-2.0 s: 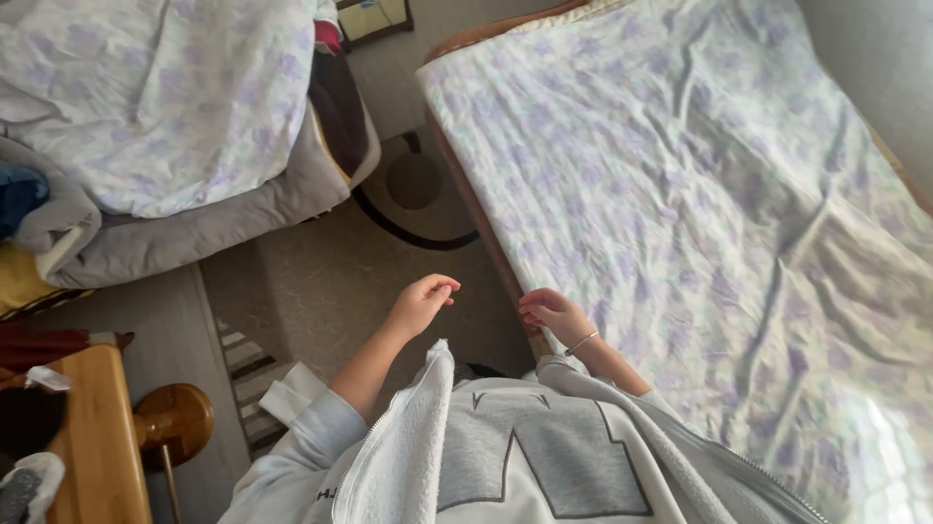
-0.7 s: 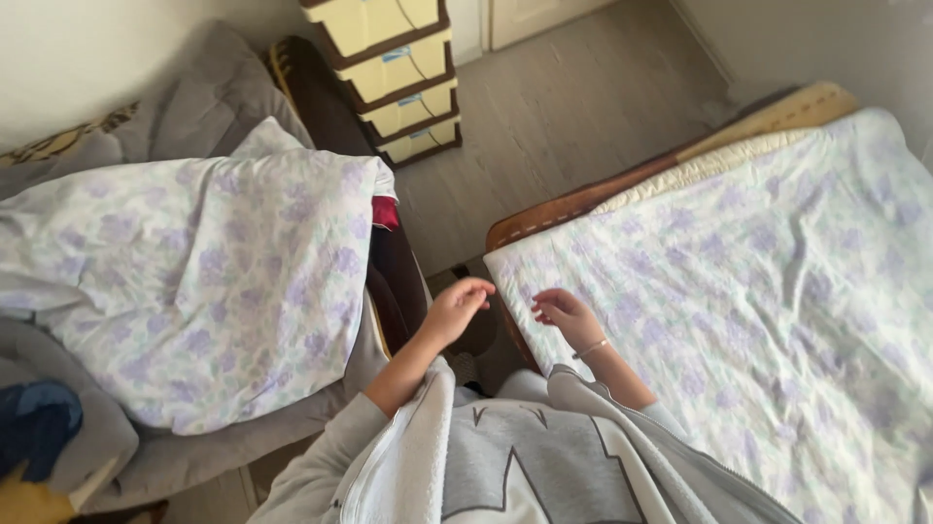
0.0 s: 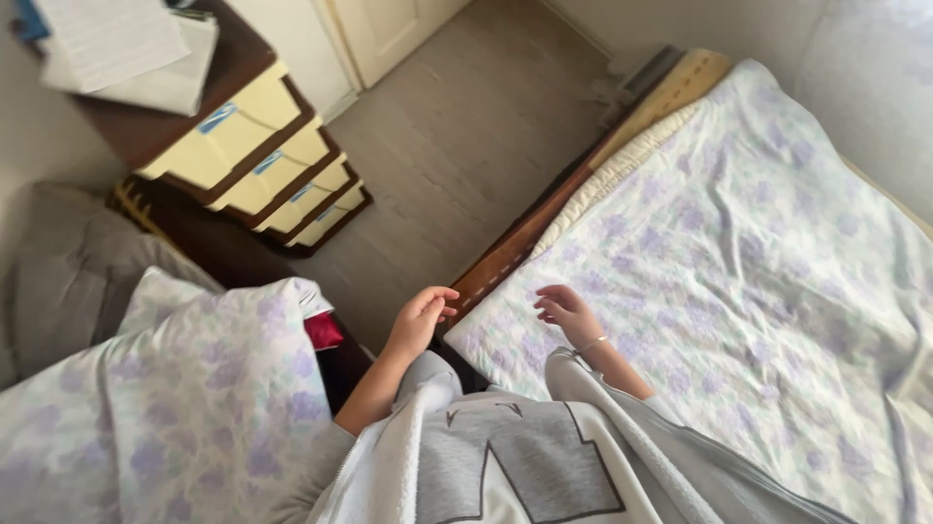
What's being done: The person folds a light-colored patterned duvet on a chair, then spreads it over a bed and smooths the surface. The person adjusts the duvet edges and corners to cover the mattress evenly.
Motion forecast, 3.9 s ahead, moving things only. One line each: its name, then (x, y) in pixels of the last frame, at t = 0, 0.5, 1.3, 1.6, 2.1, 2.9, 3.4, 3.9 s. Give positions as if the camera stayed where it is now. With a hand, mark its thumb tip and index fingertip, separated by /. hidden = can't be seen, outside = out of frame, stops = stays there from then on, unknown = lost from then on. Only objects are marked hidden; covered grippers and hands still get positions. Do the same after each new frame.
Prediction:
white duvet with purple floral pattern: (758, 313) (758, 313) (758, 313) (758, 313) (758, 313) (758, 313) (803, 233) (806, 219)
left hand: (437, 299)/(452, 293) (392, 143)/(405, 146) (502, 3)/(513, 12) outside outside (732, 4)/(762, 10) (722, 45)/(749, 54) (762, 46)/(768, 49)
right hand: (539, 302)/(536, 291) (471, 183)/(473, 175) (548, 86)/(552, 81) (605, 60)/(609, 55) (666, 46)/(674, 47) (714, 46)/(735, 62) (722, 71)/(739, 72) (741, 55)/(759, 59)

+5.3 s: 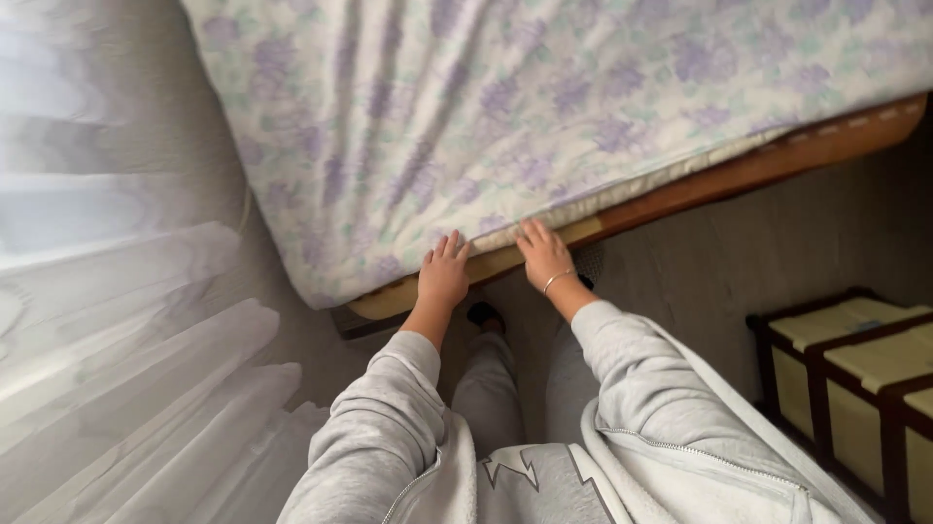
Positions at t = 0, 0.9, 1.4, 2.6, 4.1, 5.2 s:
white duvet with purple floral pattern: (525, 87) (554, 83) (483, 100) (498, 135) outside outside
left hand: (461, 276)/(467, 247) (476, 278)/(466, 249) (347, 280)/(363, 298) (563, 239)/(570, 222) (782, 150)/(771, 147) (901, 85)/(872, 88)
right hand: (530, 259)/(516, 242) (527, 276)/(510, 261) (418, 284)/(383, 263) (621, 193)/(611, 175) (916, 65)/(909, 62) outside

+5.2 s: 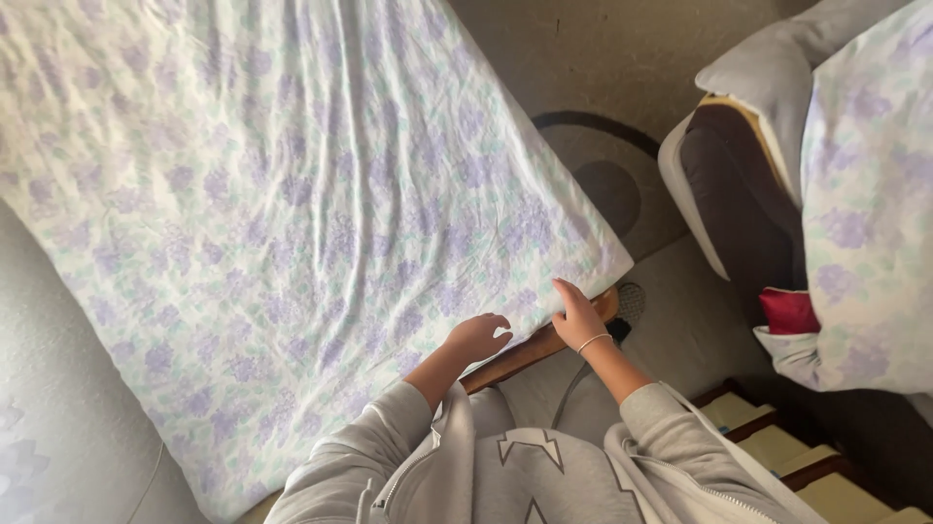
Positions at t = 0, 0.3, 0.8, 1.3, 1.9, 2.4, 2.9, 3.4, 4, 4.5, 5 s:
white duvet with purple floral pattern: (277, 189) (259, 194) (259, 194) (259, 194) (259, 194) (301, 113) (324, 144) (372, 147) (421, 131) (439, 170) (446, 188)
left hand: (510, 333)/(509, 326) (573, 291)/(569, 288) (644, 236)/(636, 239) (652, 76)/(648, 79) outside (465, 7)/(442, 13) (481, 56)/(477, 57) (527, 121)/(529, 130) (555, 197)/(575, 192) (594, 233)/(626, 250) (612, 267)/(625, 275)
right hand: (558, 314)/(554, 279) (629, 272)/(616, 240) (747, 222)/(724, 195) (732, 96)/(710, 74) outside outside (449, 23)/(460, 20) (495, 54)/(499, 56) (530, 132)/(537, 118) (590, 211)/(595, 198) (609, 236)/(620, 228)

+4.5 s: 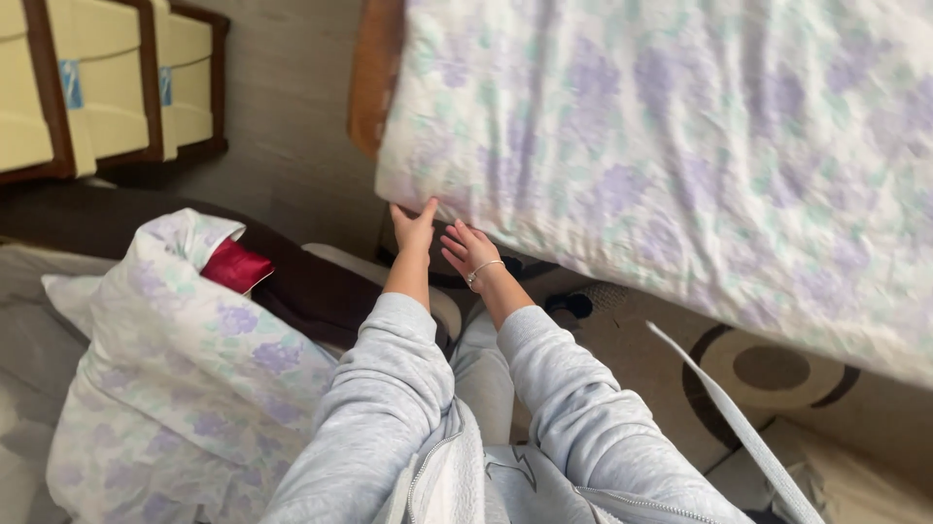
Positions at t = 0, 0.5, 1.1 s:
white duvet with purple floral pattern: (685, 131) (662, 117) (807, 91)
left hand: (436, 197)/(392, 202) (385, 180)/(366, 181) (405, 239)/(377, 215)
right hand: (459, 218)/(465, 228) (418, 205)/(417, 218) (505, 228)/(504, 226)

